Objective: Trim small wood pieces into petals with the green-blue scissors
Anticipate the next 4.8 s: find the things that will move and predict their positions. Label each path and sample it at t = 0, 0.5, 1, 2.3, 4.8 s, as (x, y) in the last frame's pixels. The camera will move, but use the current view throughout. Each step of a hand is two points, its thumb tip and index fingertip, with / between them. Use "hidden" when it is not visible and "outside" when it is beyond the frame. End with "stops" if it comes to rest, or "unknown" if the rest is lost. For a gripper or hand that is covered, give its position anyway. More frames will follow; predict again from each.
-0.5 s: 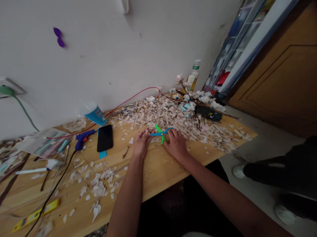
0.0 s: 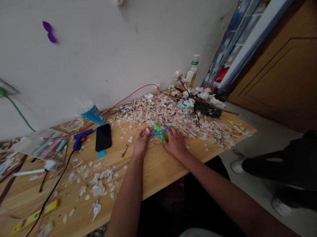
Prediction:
left hand: (150, 131)/(148, 127) (156, 134)/(151, 125) (151, 130)/(150, 126) (148, 131)/(147, 130) (123, 112)/(125, 110)

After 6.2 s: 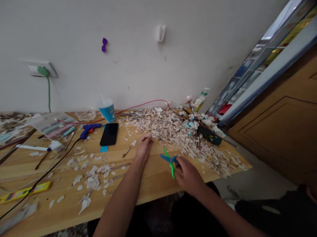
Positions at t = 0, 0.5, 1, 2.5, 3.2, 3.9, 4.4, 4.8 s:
green-blue scissors: (170, 161) (161, 142) (161, 142) (160, 144) (164, 144) (160, 142) stops
small pale wood piece: (149, 136) (152, 136) (154, 137) (153, 135) (150, 136) (156, 136) stops
left hand: (152, 135)/(149, 137) (154, 135)/(152, 136) (157, 137)/(155, 136) (153, 135)/(150, 135) (151, 134)/(148, 135) (158, 137)/(155, 136) stops
right hand: (173, 171)/(170, 163) (164, 149)/(164, 144) (164, 148)/(164, 147) (163, 148)/(162, 146) (167, 147)/(164, 143) (162, 150)/(161, 144) stops

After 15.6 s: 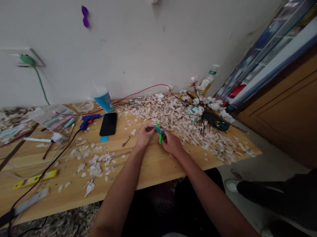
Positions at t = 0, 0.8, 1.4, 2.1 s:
green-blue scissors: (160, 132) (160, 132) (159, 134) (183, 151)
left hand: (158, 128)/(154, 127) (156, 129)/(155, 129) (155, 128)/(154, 126) (167, 133)/(167, 134)
right hand: (162, 139)/(163, 137) (164, 138)/(162, 136) (161, 140)/(162, 140) (182, 159)/(180, 158)

